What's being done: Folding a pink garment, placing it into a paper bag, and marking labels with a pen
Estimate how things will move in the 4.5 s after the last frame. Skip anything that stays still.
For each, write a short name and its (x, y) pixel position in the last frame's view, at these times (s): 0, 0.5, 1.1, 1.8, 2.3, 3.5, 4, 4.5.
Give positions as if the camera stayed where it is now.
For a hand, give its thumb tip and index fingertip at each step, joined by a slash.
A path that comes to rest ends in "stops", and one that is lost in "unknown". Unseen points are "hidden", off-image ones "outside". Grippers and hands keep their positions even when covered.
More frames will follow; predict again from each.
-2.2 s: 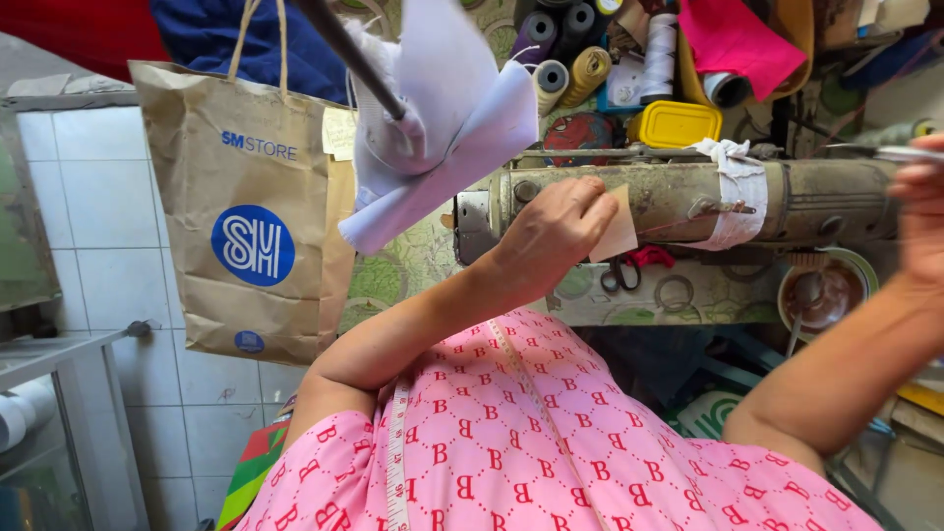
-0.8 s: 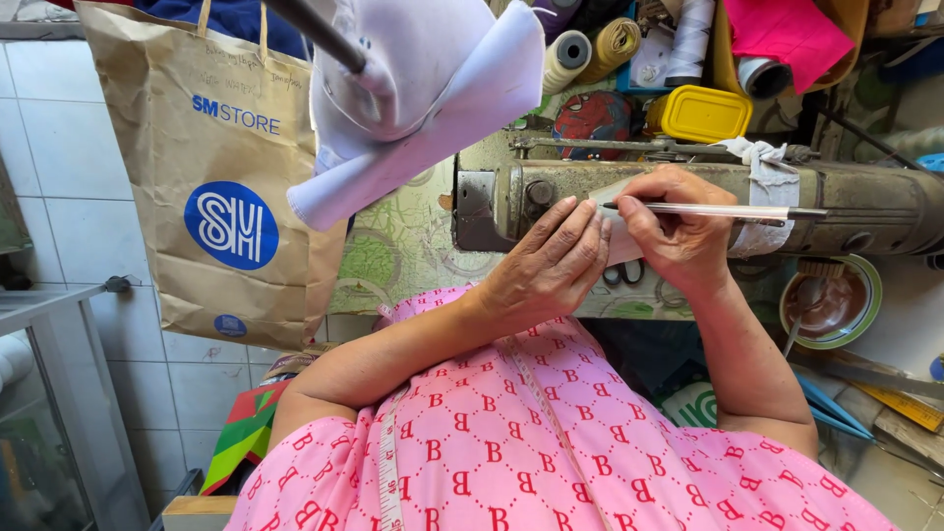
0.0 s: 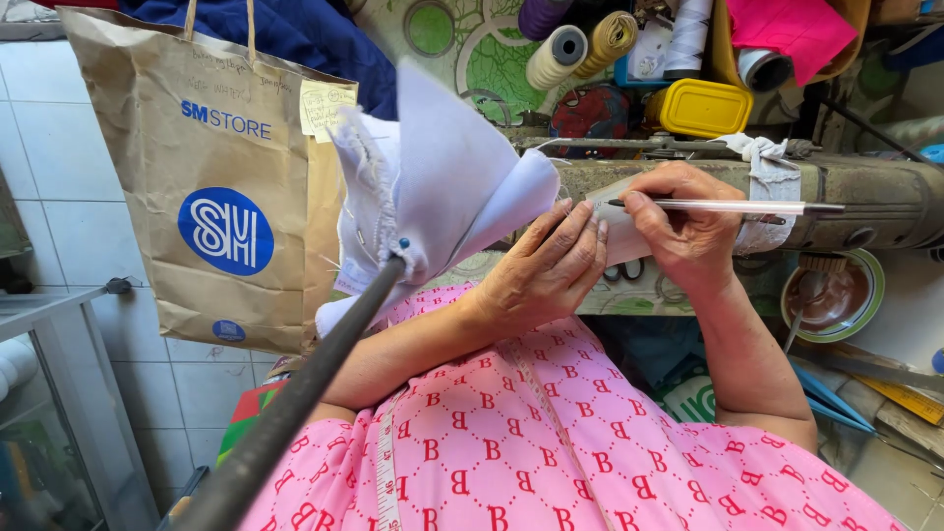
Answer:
right hand: (623, 191)/(627, 197) (626, 190)/(630, 194) (629, 188)/(630, 195) (647, 178)/(642, 178) (640, 186)/(640, 190) stops

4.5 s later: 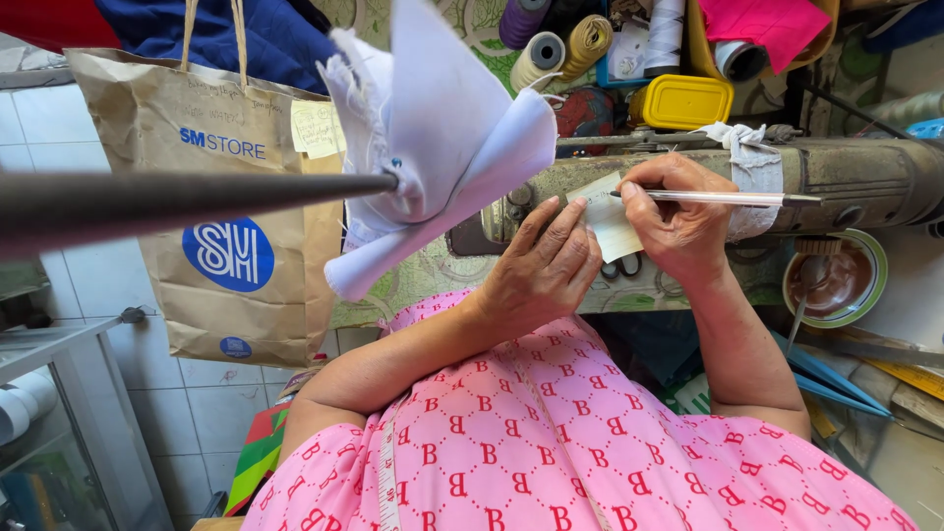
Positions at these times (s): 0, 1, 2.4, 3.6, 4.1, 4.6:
small paper note: (609, 220) (580, 283) (386, 257) (380, 265) (381, 266) (387, 278)
white ballpoint pen: (711, 198) (685, 293) (715, 350) (777, 256) (783, 239) (551, 345)
left hand: (592, 249)/(592, 233) (537, 331)/(541, 319) (349, 257)/(334, 254) (335, 265)/(320, 251) (334, 261)/(321, 255) (360, 278)/(351, 266)
right hand: (624, 175)/(623, 182) (604, 264)/(636, 224) (703, 288)/(668, 277) (747, 234)/(756, 237) (751, 233)/(762, 235) (493, 288)/(506, 287)

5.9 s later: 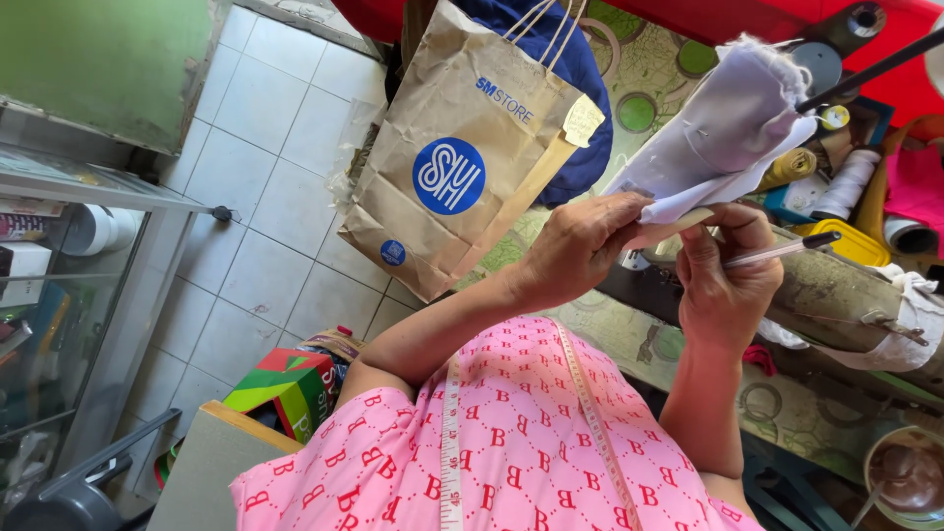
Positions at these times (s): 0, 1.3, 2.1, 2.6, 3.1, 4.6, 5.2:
white ballpoint pen: (776, 251) (506, 212) (589, 189) (573, 198) (555, 199) (541, 233) (552, 165)
brown SM Store paper bag: (460, 155) (458, 160) (504, 189) (496, 183) (492, 188) (465, 183) (466, 167)
left hand: (642, 222)/(654, 212) (403, 160)/(374, 126) (427, 218)/(412, 223) (474, 68)/(456, 35) (475, 75)/outside (531, 60)/(528, 42) (519, 65)/(544, 33)
right hand: (691, 221)/(707, 221) (475, 213)/(498, 222) (562, 200)/(579, 186) (562, 207)/(578, 190) (552, 209)/(561, 200) (532, 219)/(540, 248) (555, 218)/(557, 207)

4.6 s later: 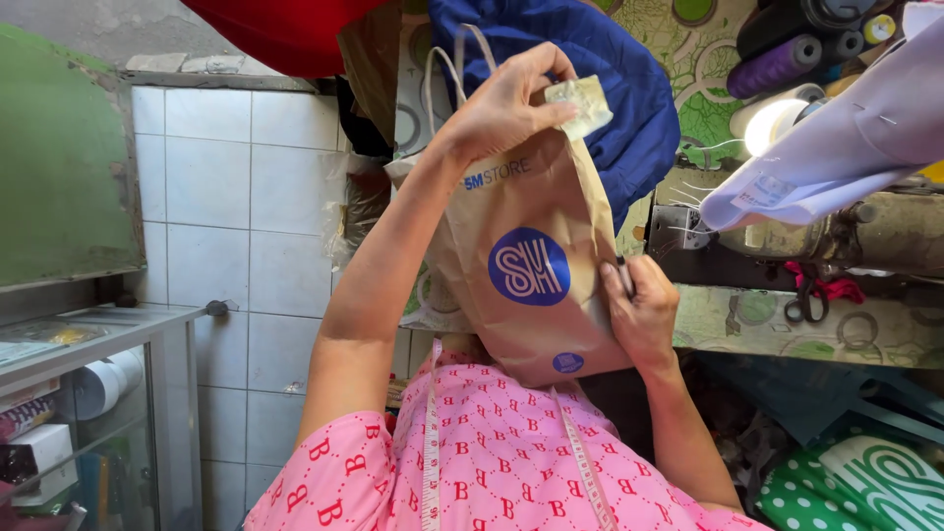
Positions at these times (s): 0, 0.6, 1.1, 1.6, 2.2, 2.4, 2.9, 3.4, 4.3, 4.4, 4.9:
white ballpoint pen: (624, 276) (626, 210) (627, 140) (609, 152) (589, 167) (585, 166) (578, 175) stops
brown SM Store paper bag: (524, 251) (538, 246) (507, 248) (492, 255) stops
left hand: (573, 109)/(567, 92) (570, 125)/(600, 86) (513, 134)/(532, 120) (511, 145)/(531, 129) (492, 142)/(529, 133) stops
right hand: (608, 263)/(629, 292) (640, 260)/(634, 245) (613, 124)/(569, 138) (548, 136)/(555, 132) (532, 150)/(531, 147) (532, 149)/(527, 147) (525, 151)/(520, 149) (523, 152)/(519, 151) (527, 147)/(522, 149) stops

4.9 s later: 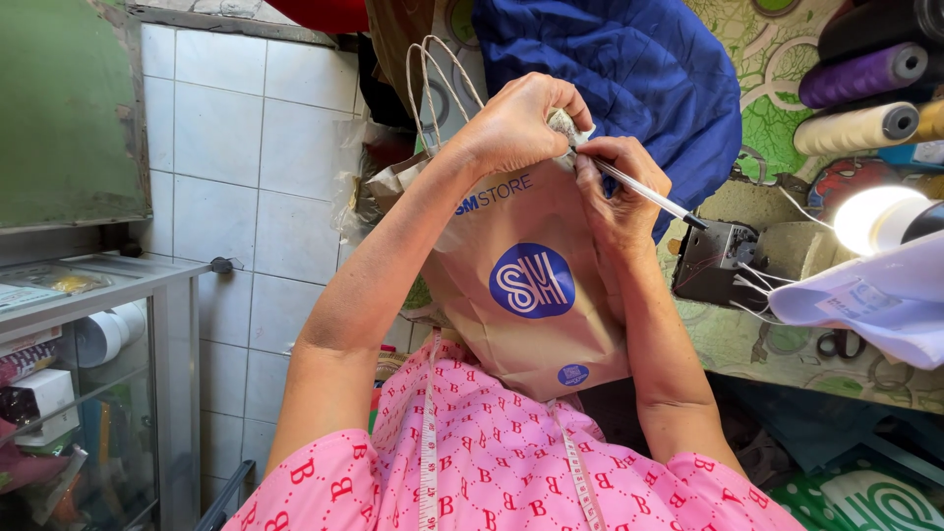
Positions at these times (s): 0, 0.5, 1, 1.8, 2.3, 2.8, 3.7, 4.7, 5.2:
white ballpoint pen: (643, 190) (646, 190) (645, 188) (661, 181) (657, 177) (655, 177) (661, 177) (674, 236) (673, 335)
brown SM Store paper bag: (527, 265) (527, 265) (528, 265) (528, 265) (528, 265) (527, 265) (528, 266) (522, 256) (559, 230)
left hand: (546, 142)/(585, 136) (549, 143)/(584, 137) (548, 142)/(585, 136) (548, 141)/(586, 137) (558, 145)/(588, 137) (555, 145)/(587, 138) (554, 143)/(589, 137) (577, 122)/(569, 45) (468, 296)/(451, 272)
right hand: (586, 152)/(581, 155) (589, 152)/(583, 154) (591, 150)/(585, 150) (599, 150)/(599, 145) (594, 149)/(592, 146) (594, 147)/(593, 143) (597, 148)/(597, 145) (649, 171)/(646, 162) (649, 295)/(650, 286)

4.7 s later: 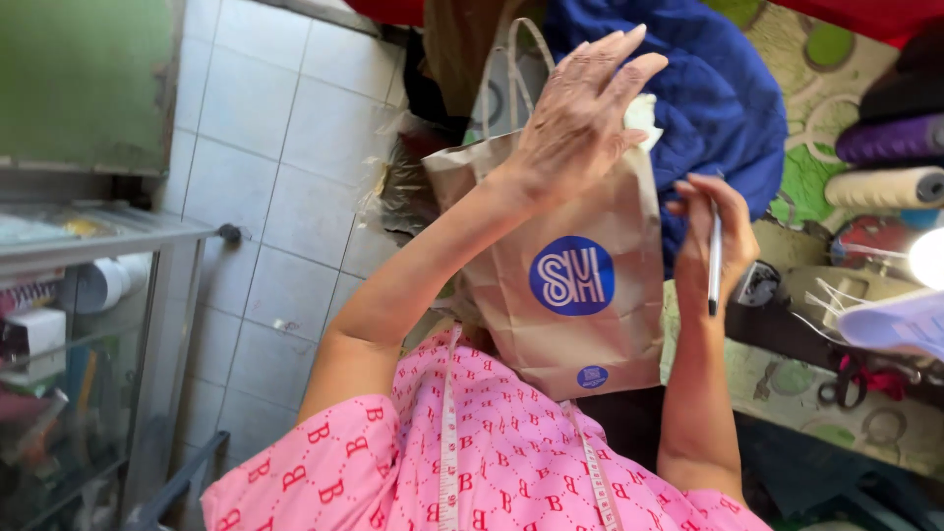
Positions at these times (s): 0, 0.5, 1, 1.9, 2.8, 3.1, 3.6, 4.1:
white ballpoint pen: (714, 258) (688, 358) (673, 392) (527, 322) (524, 306) (525, 304) (528, 306) (533, 304)
brown SM Store paper bag: (561, 258) (590, 241) (571, 233) (296, 243) (458, 137) (461, 136) (461, 133) (447, 137)
left hand: (636, 137)/(647, 62) (499, 290)/(479, 267) (504, 313)/(486, 271) (299, 283)/(276, 284) (455, 208)/(455, 221) (434, 151)/(424, 147) (410, 153)/(400, 146) (374, 149)/(368, 142)
right hand: (699, 193)/(697, 185) (670, 316)/(671, 307) (651, 335)/(651, 324) (519, 293)/(523, 273) (526, 283)/(530, 267) (528, 281)/(533, 267) (531, 282)/(534, 268) (534, 286)/(539, 270)

